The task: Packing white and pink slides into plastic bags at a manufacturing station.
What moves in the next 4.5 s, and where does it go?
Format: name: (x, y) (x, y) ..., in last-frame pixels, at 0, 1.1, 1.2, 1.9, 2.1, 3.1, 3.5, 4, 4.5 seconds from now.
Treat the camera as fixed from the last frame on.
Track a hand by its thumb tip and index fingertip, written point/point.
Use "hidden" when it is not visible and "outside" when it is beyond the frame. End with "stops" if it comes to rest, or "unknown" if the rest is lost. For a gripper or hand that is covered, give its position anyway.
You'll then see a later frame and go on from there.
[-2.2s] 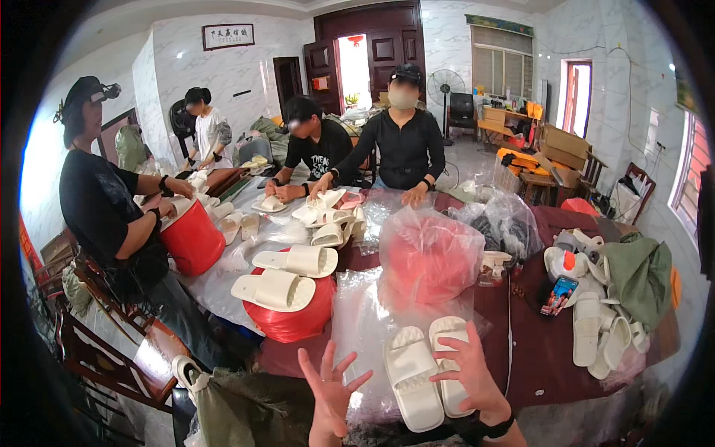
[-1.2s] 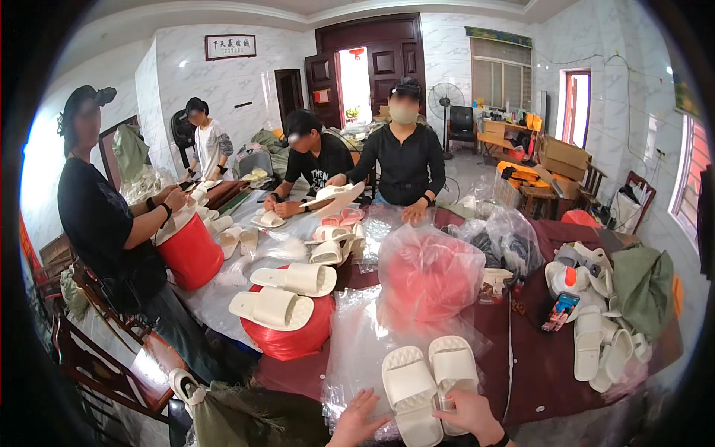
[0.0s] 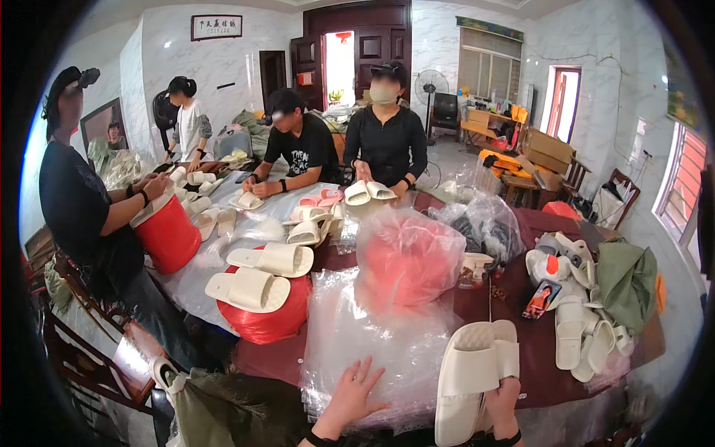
pair of white slides: (475, 374) (420, 362) (421, 363) (428, 342) stops
right hand: (487, 375)/(493, 367) (423, 371)/(433, 376) (422, 370)/(432, 375) (420, 353)/(440, 344) (422, 364)/(439, 347) (424, 363)/(437, 347) stops

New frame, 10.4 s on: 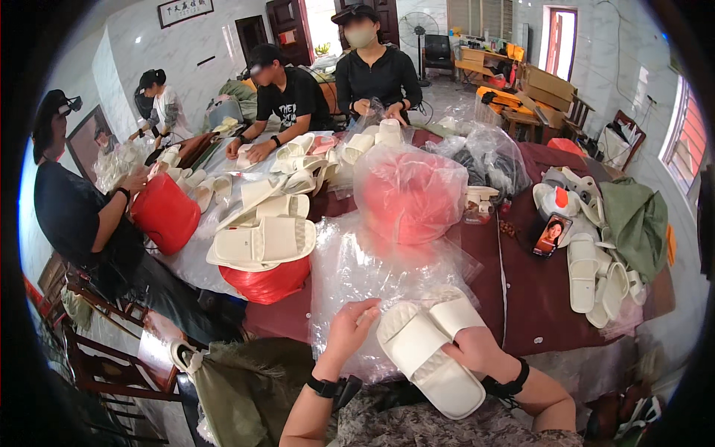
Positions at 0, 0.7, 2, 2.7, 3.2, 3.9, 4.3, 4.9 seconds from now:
pair of white slides: (433, 344) (416, 324) (386, 296) (393, 290) (379, 298) (361, 308) (291, 347) (275, 404)
clear plastic bag: (400, 299) (412, 295) (373, 280) (383, 283) (374, 289) (365, 303) (308, 347) (273, 396)
left hand: (378, 313)/(376, 302) (402, 329)/(414, 309) (376, 346)/(330, 318) (406, 369)/(404, 355) (408, 364)/(412, 353) (366, 350)/(375, 346) (313, 400)/(307, 380) (292, 418)/(286, 412)
right hand: (441, 348)/(458, 349) (413, 327)/(428, 330) (395, 309)/(409, 315) (411, 293)/(413, 291) (395, 300)/(400, 297) (443, 389)/(424, 378) (461, 297)/(459, 307) (430, 314)/(430, 310)

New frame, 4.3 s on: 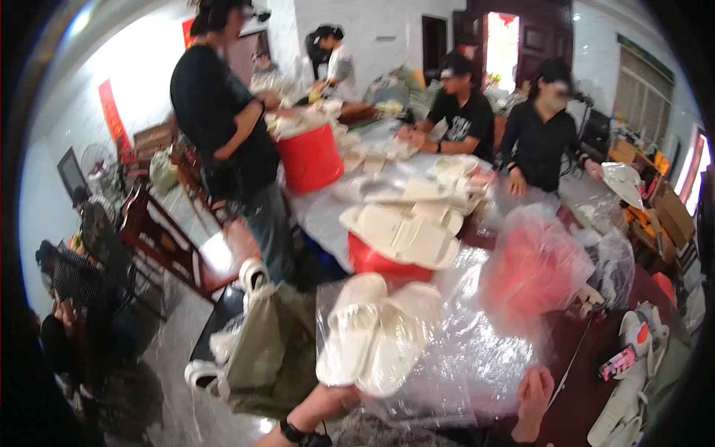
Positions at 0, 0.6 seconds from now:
pair of white slides: (374, 333) (307, 364)
clear plastic bag: (385, 341) (310, 357)
left hand: (358, 386)/(365, 367) (311, 384)/(310, 377)
right hand: (533, 374)/(526, 381) (495, 374)/(497, 371)

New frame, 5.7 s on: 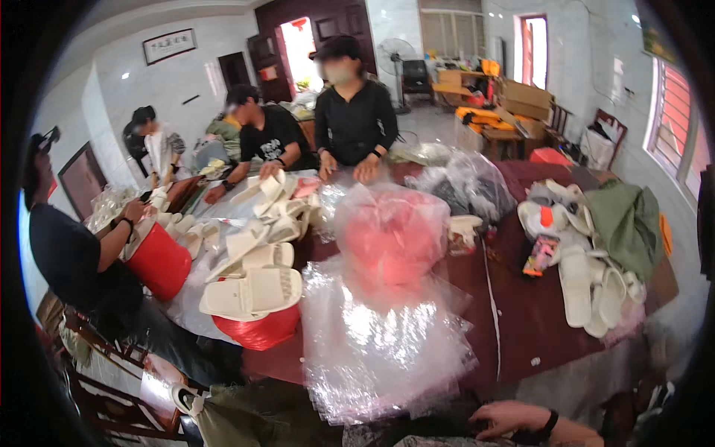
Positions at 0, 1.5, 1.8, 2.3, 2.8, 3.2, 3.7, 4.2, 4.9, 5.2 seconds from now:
right hand: (473, 436)/(469, 424) (494, 255)/(495, 254) (488, 250)/(491, 252) (493, 248)/(492, 251) (487, 250)/(494, 250) (448, 305)/(449, 303) (413, 419)/(405, 415) outside (421, 363)/(424, 350) (423, 362)/(426, 352)

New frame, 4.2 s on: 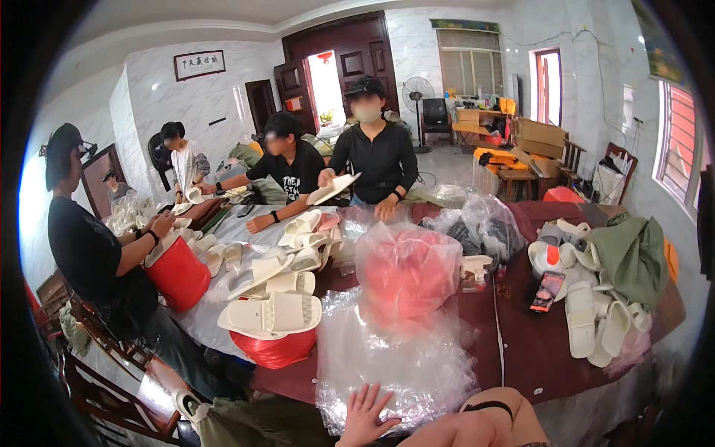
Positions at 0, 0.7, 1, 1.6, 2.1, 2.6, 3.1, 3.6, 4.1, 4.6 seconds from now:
white slide: (271, 313) (271, 313) (271, 313) (271, 313) (279, 313) (280, 282) (325, 307) (420, 362) (421, 382) (421, 382)
white slide: (258, 327) (258, 327) (258, 327) (258, 327) (270, 325) (273, 292) (344, 286) (378, 352) stops
left hand: (390, 414)/(388, 393) (398, 423)/(392, 395) (373, 401)/(361, 358) (318, 342)/(296, 321) (308, 325)/(287, 303) (266, 299)/(253, 284) (309, 362)/(304, 308) (426, 394)/(416, 357) (374, 389)/(357, 367) (373, 396)/(355, 376)
right hand: outside (431, 391)/(434, 379) (433, 391)/(436, 381) (436, 388)/(437, 380) (435, 388)/(437, 379) (435, 387)/(437, 378) (435, 389)/(436, 379) (434, 390)/(436, 378) stops

